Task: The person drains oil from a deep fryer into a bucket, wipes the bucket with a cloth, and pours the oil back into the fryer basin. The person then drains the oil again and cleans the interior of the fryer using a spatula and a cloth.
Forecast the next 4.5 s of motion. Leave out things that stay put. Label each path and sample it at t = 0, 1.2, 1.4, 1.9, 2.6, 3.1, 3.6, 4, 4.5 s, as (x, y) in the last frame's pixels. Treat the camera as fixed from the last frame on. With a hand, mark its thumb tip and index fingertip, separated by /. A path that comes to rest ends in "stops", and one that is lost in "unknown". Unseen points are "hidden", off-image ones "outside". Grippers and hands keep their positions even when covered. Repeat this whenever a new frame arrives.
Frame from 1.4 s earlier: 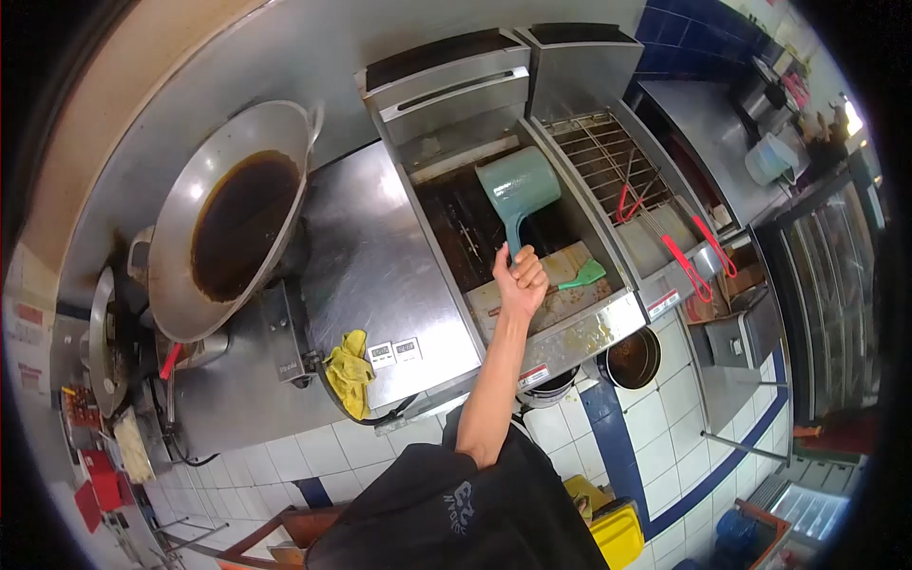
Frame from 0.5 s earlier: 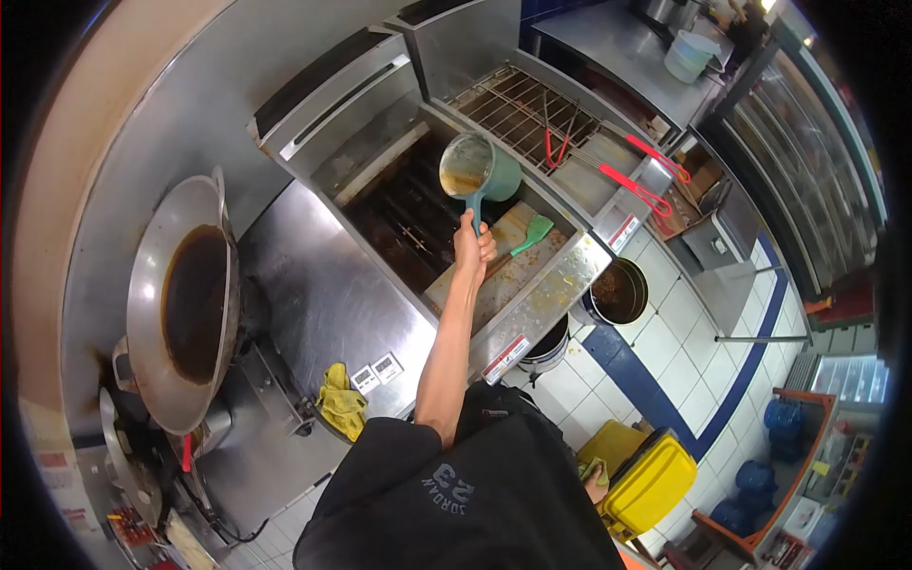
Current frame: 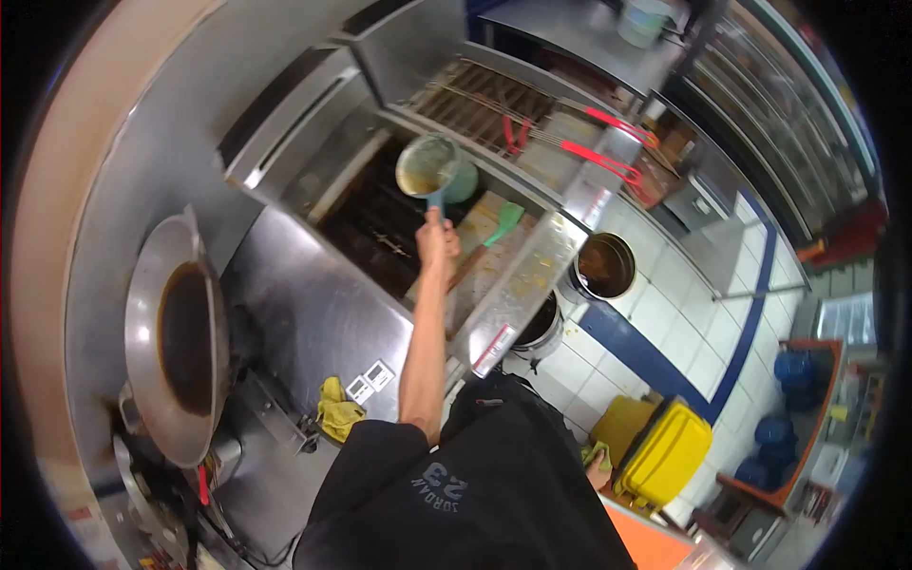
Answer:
teal plastic dipper: (435, 171) (439, 204) (431, 206) (351, 250) (424, 244) (493, 107) (480, 108) stops
green cloth: (597, 457) (586, 456) (593, 456) (596, 455) (602, 432) (613, 452) (595, 467) (615, 431) (580, 360)
left hand: (430, 208)/(444, 228) (431, 229)/(440, 249) (425, 237)/(435, 256) (352, 318)/(374, 337) (416, 308)/(425, 335) (491, 130)/(498, 157) (481, 123)/(473, 143) (597, 172)/(590, 164) (561, 408)/(561, 407)
right hand: (601, 449)/(604, 456) (599, 453)/(596, 465) (604, 451)/(601, 463) (605, 449)/(599, 450) (611, 424)/(609, 426) (626, 451)/(617, 447) (612, 472)/(601, 469) (631, 433)/(619, 431) (589, 354)/(585, 358)

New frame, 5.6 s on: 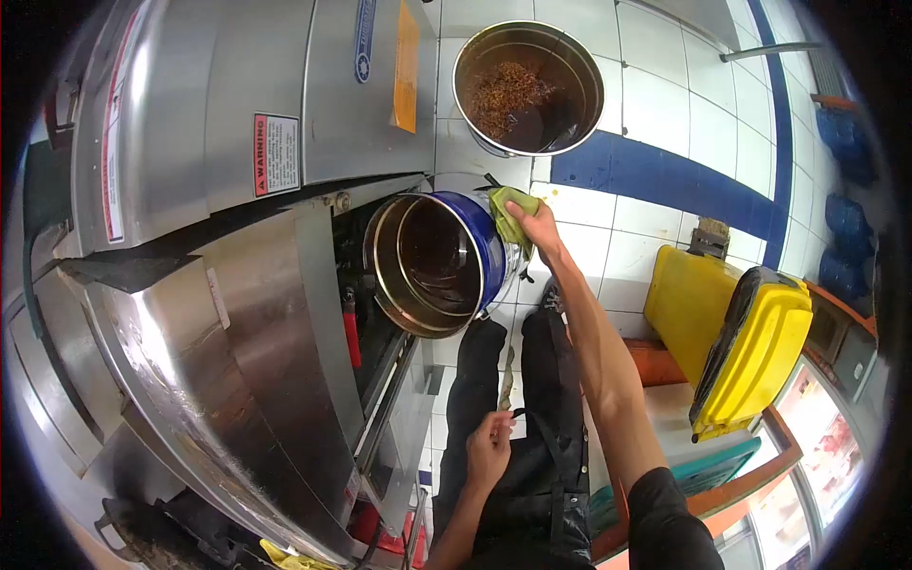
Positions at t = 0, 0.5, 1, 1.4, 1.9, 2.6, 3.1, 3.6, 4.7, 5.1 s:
blue and white metal oil bucket: (442, 261) (437, 265) (426, 270) (414, 273) (429, 308) outside hidden hidden hidden hidden
green cloth: (510, 214) (499, 214) (485, 224) (447, 271) (463, 331) (603, 562) hidden hidden hidden hidden
left hand: (507, 420)/(509, 415) (504, 354)/(508, 347) (501, 385)/(503, 376) (485, 462)/(485, 455) (444, 486)/(445, 480) (448, 523)/(447, 518) (439, 534)/(437, 526) (416, 569)/(410, 557) (472, 520)/(468, 511) (496, 551)/(492, 543)
right hand: (509, 203)/(512, 200) (487, 206)/(495, 200) (473, 212)/(493, 211) (434, 251)/(457, 247) (454, 311)/(471, 307) (608, 547)/(620, 526) unknown

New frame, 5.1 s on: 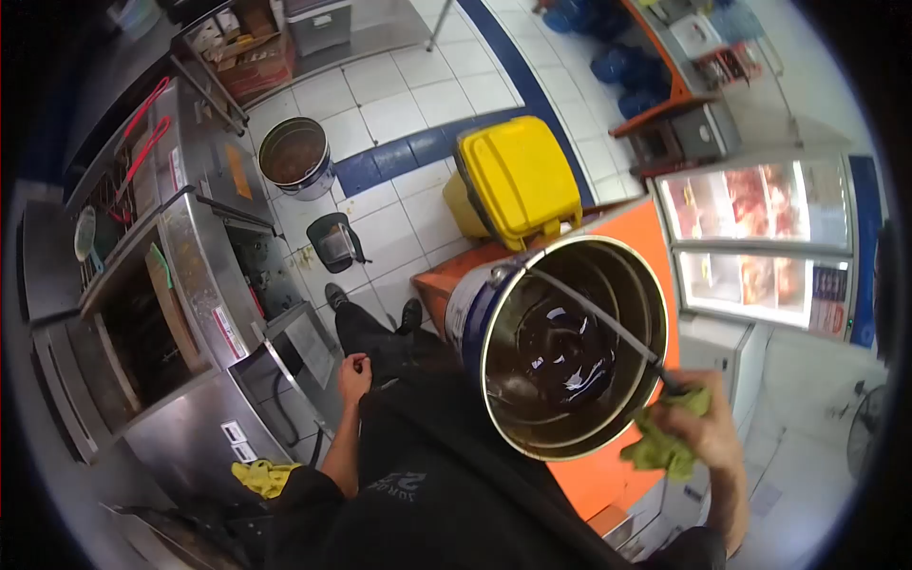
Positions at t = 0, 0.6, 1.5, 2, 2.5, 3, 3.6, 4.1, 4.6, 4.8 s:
blue and white metal oil bucket: (563, 345) (542, 382) (589, 438) (609, 437) (611, 407) (559, 380) (616, 425) (636, 455) (631, 448) (630, 435)
green cloth: (665, 432) (667, 446) (684, 409) (698, 384) (711, 366) (693, 363) (691, 402) (698, 424) (712, 413) (703, 411)
yellow cloth: (265, 477) (265, 477) (265, 477) (265, 477) (265, 477) (265, 477) (255, 502) (645, 518) (666, 322) (681, 377)
left hand: (366, 360)/(362, 357) (353, 378)/(350, 375) (371, 389)/(367, 389) (374, 413)/(371, 413) (371, 419)/(368, 417) (272, 502)/(268, 497) (225, 523)/(221, 508) outside (746, 297)/(746, 271) (720, 391)/(730, 350)
right hand: (657, 413)/(663, 390) (674, 424)/(681, 406) (679, 415)/(695, 400) (689, 390)/(706, 379) (699, 368)/(720, 356) (702, 354)/(707, 339) (694, 400)/(727, 382) (706, 424)/(721, 403) (705, 410)/(727, 395) (697, 404)/(717, 389)

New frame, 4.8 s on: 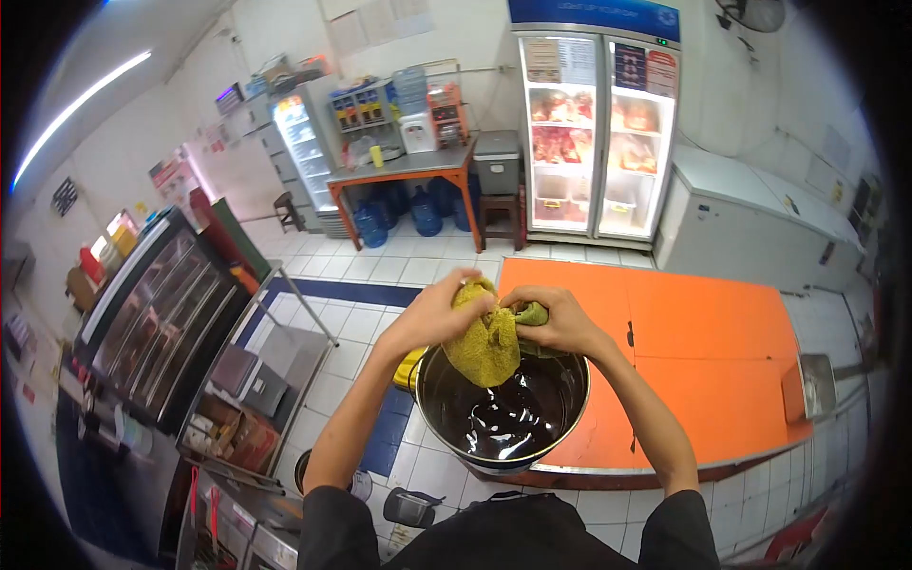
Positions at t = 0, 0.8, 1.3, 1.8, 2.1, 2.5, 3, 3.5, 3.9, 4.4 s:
blue and white metal oil bucket: (502, 399) (549, 354) (514, 411) (514, 438) (518, 440) (496, 438) (379, 498) outside outside outside
green cloth: (532, 319) (621, 447) (564, 485) (565, 484) (566, 480) (562, 480) (495, 500) (415, 513) (346, 516) (307, 512)
yellow cloth: (482, 339) (499, 435) (458, 440) (455, 488) (460, 489) (468, 518) (431, 501) (291, 555) outside outside
left hand: (488, 309)/(476, 288) (552, 374)/(528, 377) (542, 351)/(512, 371) (525, 379)/(505, 398) (532, 380)/(513, 403) (530, 404)/(513, 436) (356, 509)/(357, 512) outside outside outside
right hand: (517, 327)/(509, 305) (648, 436)/(635, 431) (576, 474)/(568, 475) (575, 472)/(560, 475) (571, 469)/(553, 469) (563, 467)/(548, 469) (513, 467)/(503, 469) (383, 510)/(379, 510) (329, 515)/(329, 513) (290, 510)/(293, 507)

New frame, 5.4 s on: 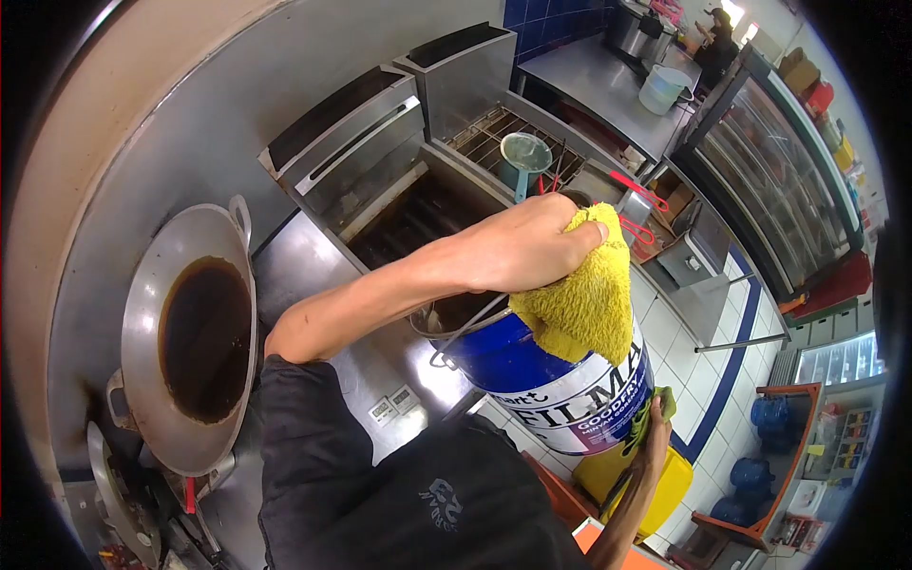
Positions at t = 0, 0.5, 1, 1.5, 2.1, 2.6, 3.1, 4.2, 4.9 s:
blue and white metal oil bucket: (542, 349) (534, 339) (530, 335) (527, 325) (521, 318) (516, 317) stops
green cloth: (650, 418) (654, 406) (656, 401) (659, 388) (662, 372) (664, 366) (664, 359) (664, 349) (660, 342)
yellow cloth: (584, 292) (571, 278) (567, 278) (566, 279) (557, 266) (554, 267) (546, 262) (529, 255) (520, 249)
left hand: (603, 232)/(565, 265) (585, 219)/(553, 247) (577, 221)/(546, 252) (577, 220)/(549, 252) (564, 207)/(538, 239) (555, 210)/(534, 240) (550, 207)/(533, 242) (527, 204)/(517, 241) (516, 203)/(524, 228)
right hand: (661, 397)/(656, 392) (658, 387)/(657, 380) (659, 382)/(658, 375) (660, 369)/(658, 360) (664, 351)/(654, 353) (662, 347)/(654, 348) (663, 340)/(655, 342) (661, 326)/(652, 334) (656, 321)/(650, 328)

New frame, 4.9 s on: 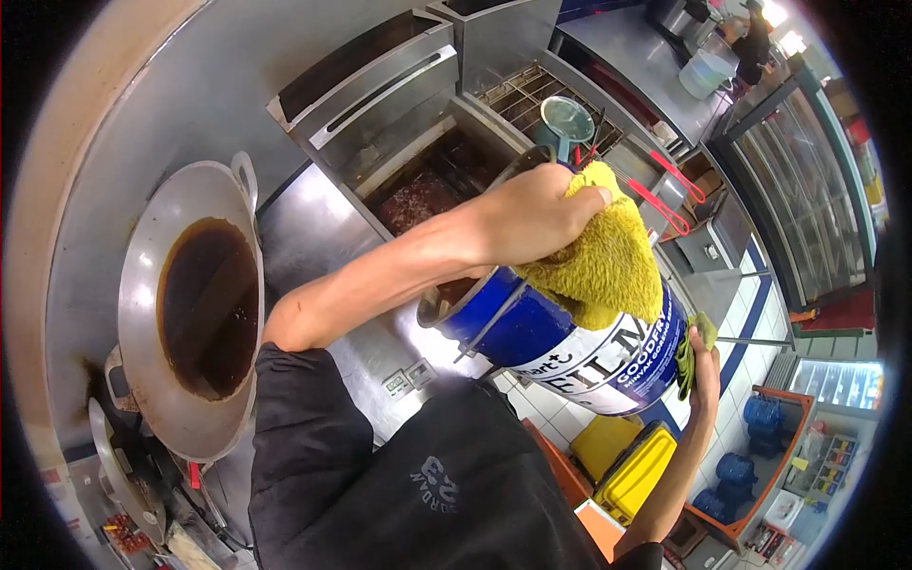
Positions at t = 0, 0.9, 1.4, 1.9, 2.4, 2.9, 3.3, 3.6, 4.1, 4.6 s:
blue and white metal oil bucket: (559, 309) (559, 311) (557, 316) (584, 324) (628, 361) (647, 432) (674, 508) (638, 471) (609, 426) (633, 412)
green cloth: (694, 349) (695, 342) (695, 358) (688, 392) (650, 447) (640, 473) (634, 487) (631, 497) (622, 487) (622, 486)
yellow cloth: (601, 256) (593, 230) (625, 231) (692, 272) (744, 410) (712, 514) (666, 512) (623, 482) (597, 448) (628, 427)
left hand: (608, 203)/(605, 230) (598, 178)/(599, 205) (628, 189)/(628, 211) (713, 226)/(696, 247) (787, 376)/(753, 376) (740, 508)/(721, 495) (689, 498)/(675, 496) (640, 473)/(627, 474) (611, 441)/(597, 437) (641, 420)/(628, 416)
right hand: (695, 328)/(685, 332) (694, 321)/(687, 321) (697, 334)/(688, 335) (695, 373)/(683, 370) (670, 434)/(668, 423) (615, 465)/(614, 453) (640, 489)/(635, 485) (635, 498)/(635, 500) (619, 491)/(627, 489) (618, 490)/(626, 489)

